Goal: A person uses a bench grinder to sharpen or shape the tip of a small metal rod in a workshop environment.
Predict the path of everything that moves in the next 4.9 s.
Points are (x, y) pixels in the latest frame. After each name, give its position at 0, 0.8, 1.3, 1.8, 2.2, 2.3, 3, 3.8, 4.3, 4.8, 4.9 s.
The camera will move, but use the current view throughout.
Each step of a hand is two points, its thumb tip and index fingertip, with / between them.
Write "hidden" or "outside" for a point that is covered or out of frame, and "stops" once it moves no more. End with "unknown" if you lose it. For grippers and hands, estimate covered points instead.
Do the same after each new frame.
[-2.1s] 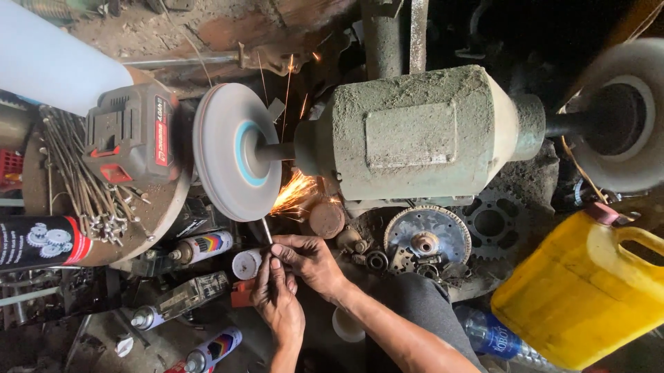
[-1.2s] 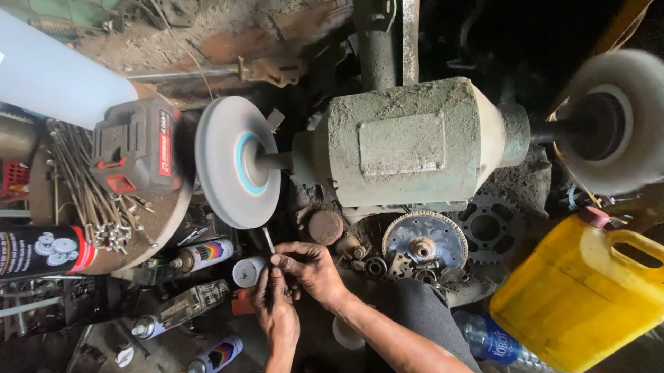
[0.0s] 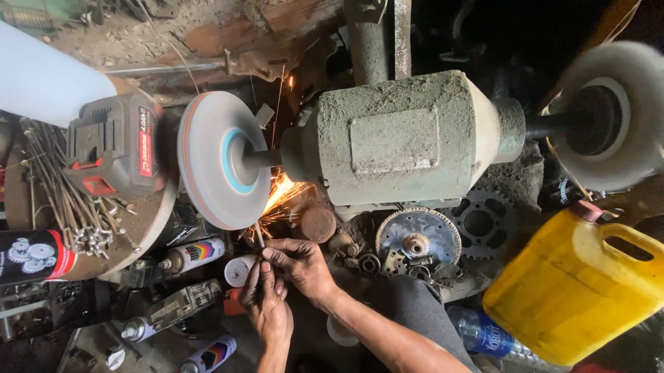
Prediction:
small metal rod: (260, 237) (257, 238) (262, 239) (264, 278) (267, 283) (268, 284) (275, 240) (269, 232) stops
left hand: (268, 264)/(272, 255) (265, 266)/(268, 257) (267, 266)/(272, 257) (274, 292)/(282, 277) (271, 297)/(280, 283) (274, 300)/(284, 291) (282, 264)/(285, 252) (272, 255)/(278, 266) (273, 255)/(282, 257) stops
right hand: (265, 252)/(259, 249) (264, 253)/(260, 252) (267, 257)/(260, 253) (261, 296)/(262, 287) (262, 301)/(265, 288) (264, 309)/(266, 298) (277, 258)/(264, 253) (270, 247)/(264, 247) stops

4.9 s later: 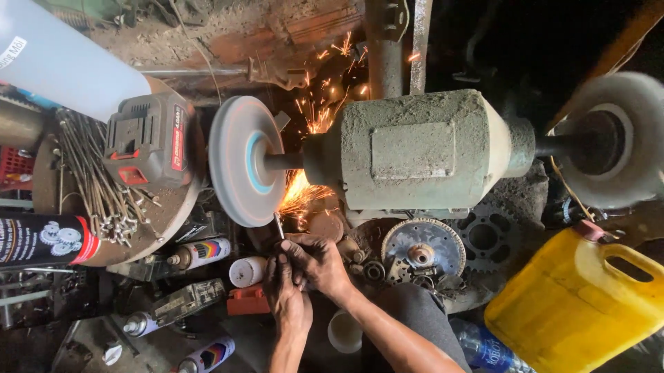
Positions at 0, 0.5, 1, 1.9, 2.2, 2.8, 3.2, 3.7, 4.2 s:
small metal rod: (280, 228) (286, 246) (283, 243) (279, 229) (278, 229) (279, 230) (278, 228) (275, 234) (278, 283)
left hand: (282, 255)/(293, 264) (282, 276)/(278, 265) (282, 273)/(281, 262) (282, 257)/(288, 262) (281, 257)/(287, 262) (280, 257)/(289, 257) (280, 257)/(288, 255) (274, 261)/(285, 265) (280, 287)/(282, 277)
right hand: (284, 245)/(278, 250) (282, 265)/(266, 256) (280, 262)/(267, 256) (278, 244)/(279, 259) (279, 246)/(278, 257) (280, 244)/(278, 260) (280, 246)/(272, 253) (278, 249)/(274, 257) (275, 292)/(264, 279)

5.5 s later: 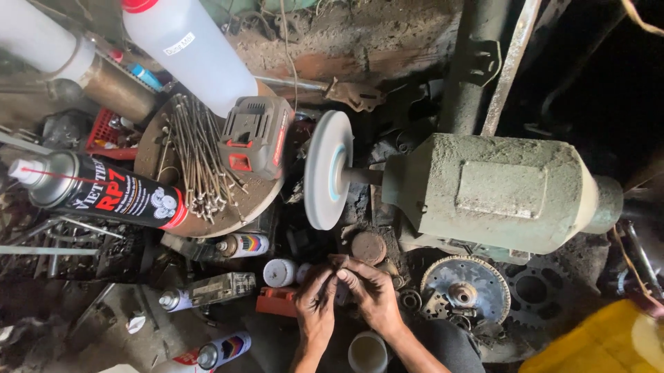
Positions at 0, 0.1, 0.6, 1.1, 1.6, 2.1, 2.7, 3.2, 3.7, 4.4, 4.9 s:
small metal rod: (340, 265) (343, 252) (337, 239) (338, 239) (328, 255) (332, 314) (600, 309) outside (482, 294) (652, 282) (526, 332)
left hand: (335, 279)/(335, 268) (336, 277)/(335, 265) (339, 269)/(340, 258) (339, 270)/(340, 257) (323, 280)/(323, 269) (324, 305)/(334, 297) (583, 329)/(588, 341) (648, 335)/outside (467, 316)/(475, 307) (622, 297)/(631, 310) (522, 357)/(531, 336)
right hand: (340, 276)/(333, 258) (340, 268)/(334, 254) (339, 255)/(332, 255) (340, 253)/(331, 256) (335, 270)/(326, 259) (337, 313)/(325, 304) (590, 319)/(576, 327) outside/(631, 315) (474, 312)/(467, 299) (640, 310)/(612, 308) (523, 353)/(511, 323)

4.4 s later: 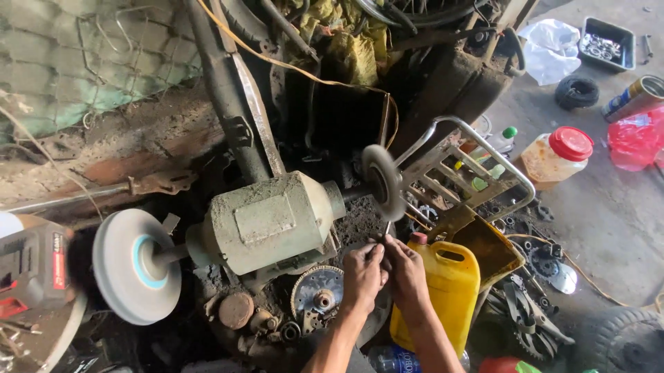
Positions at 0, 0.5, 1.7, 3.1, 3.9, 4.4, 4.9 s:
small metal rod: (387, 231) (332, 309) outside outside outside (206, 331) (193, 315)
left hand: (382, 248)/(390, 253) (336, 328)/(340, 308) outside outside outside/(244, 370) (215, 347)/(223, 353) (208, 323)/(217, 320)
right hand: (386, 252)/(377, 259) (329, 325)/(320, 309) outside outside outside (208, 343)/(207, 334) (197, 321)/(195, 312)

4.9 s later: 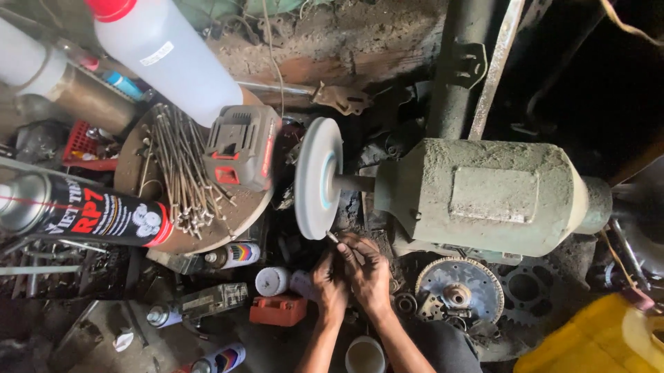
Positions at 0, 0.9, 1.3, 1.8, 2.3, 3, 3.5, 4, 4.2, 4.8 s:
small metal rod: (334, 239) (335, 242) (334, 242) (332, 242) (335, 246) (332, 241) (331, 241) (333, 260) (337, 270) (335, 258)
left hand: (343, 253)/(350, 254) (345, 257)/(346, 248) (345, 257)/(344, 246) (340, 256)/(337, 246) (337, 259)/(337, 250) (342, 257)/(343, 249) (341, 258)/(340, 248) (331, 268)/(336, 258) (328, 275)/(336, 267) (329, 271)/(331, 260)
right hand: (339, 250)/(338, 238) (342, 245)/(340, 249) (341, 245)/(338, 250) (339, 246)/(335, 242) (336, 253)/(330, 243) (338, 249)/(337, 250) (336, 247)/(334, 246) (331, 270)/(331, 251) (336, 277)/(336, 267) (339, 265)/(329, 252)

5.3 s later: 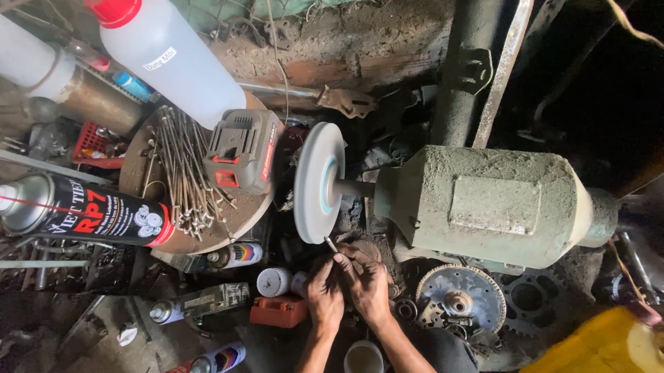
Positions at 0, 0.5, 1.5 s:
small metal rod: (331, 246) (332, 247) (324, 270)
left hand: (334, 269)/(339, 257) (339, 266)/(342, 259) (319, 278)/(326, 269)
right hand: (337, 259)/(335, 250) (337, 256)/(334, 254) (328, 278)/(323, 269)

